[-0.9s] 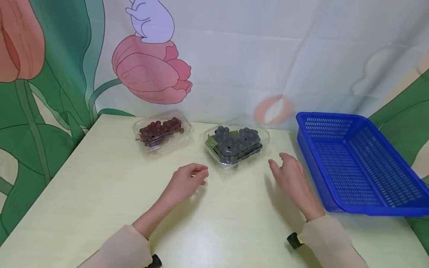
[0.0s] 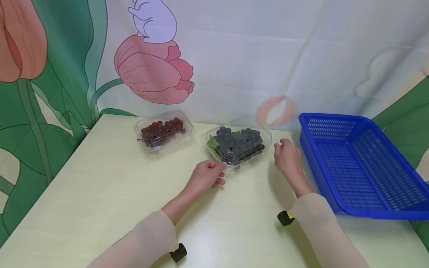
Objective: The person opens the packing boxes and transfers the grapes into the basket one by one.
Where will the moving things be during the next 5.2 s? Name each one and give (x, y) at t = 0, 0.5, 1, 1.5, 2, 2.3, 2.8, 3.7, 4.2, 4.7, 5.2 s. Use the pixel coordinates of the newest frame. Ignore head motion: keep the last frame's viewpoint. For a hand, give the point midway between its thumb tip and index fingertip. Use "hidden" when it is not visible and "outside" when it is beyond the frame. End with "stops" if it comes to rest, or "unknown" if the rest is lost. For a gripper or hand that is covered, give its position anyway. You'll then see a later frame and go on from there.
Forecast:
clear plastic box of black grapes: (238, 145) (238, 145) (238, 145) (239, 146) (241, 147) (240, 149) (239, 151) (236, 158) (233, 161) (230, 163) (227, 167)
left hand: (219, 163) (221, 164) (221, 164) (218, 164) (215, 164) (213, 165) (210, 167) (203, 171) (199, 174) (195, 177) (191, 179)
right hand: (268, 141) (266, 139) (264, 139) (265, 144) (266, 149) (266, 153) (265, 158) (263, 168) (261, 173) (259, 176) (256, 180)

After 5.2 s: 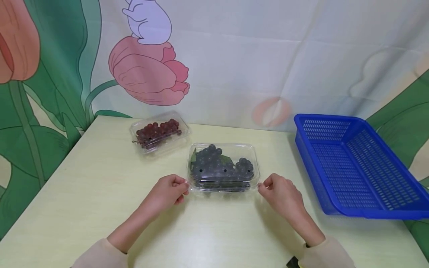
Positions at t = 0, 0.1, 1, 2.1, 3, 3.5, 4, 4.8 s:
right hand: (252, 181) (252, 182) (249, 186) (249, 187) (238, 182) (211, 183) (191, 182) (180, 183)

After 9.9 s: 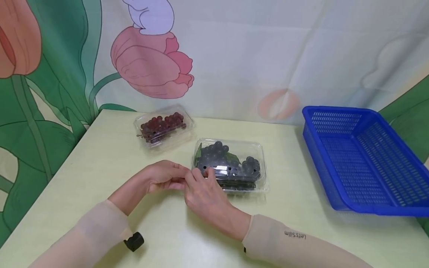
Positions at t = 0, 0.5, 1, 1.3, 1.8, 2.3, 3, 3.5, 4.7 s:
right hand: (192, 177) (188, 176) (189, 176) (188, 174) (189, 173) (188, 174) (188, 169) (188, 172) (201, 161)

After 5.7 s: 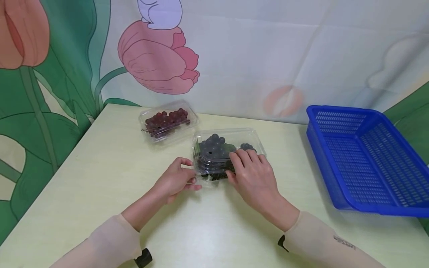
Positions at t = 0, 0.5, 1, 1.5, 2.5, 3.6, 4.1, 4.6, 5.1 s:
clear plastic box of black grapes: (227, 156) (224, 156) (223, 156) (222, 156) (221, 155) (218, 155) stops
left hand: (192, 164) (189, 163) (189, 163) (188, 162) (202, 174) (229, 176) (235, 174) stops
right hand: (225, 159) (237, 158) (241, 159) (242, 161) (240, 163) (236, 165) (237, 165) stops

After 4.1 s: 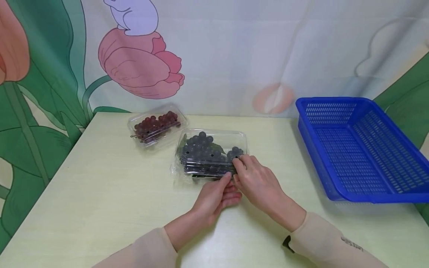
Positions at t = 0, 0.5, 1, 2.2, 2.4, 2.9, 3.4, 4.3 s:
right hand: (230, 164) (230, 165) (232, 161) (233, 154) (233, 153) (234, 149) (235, 146) (235, 128)

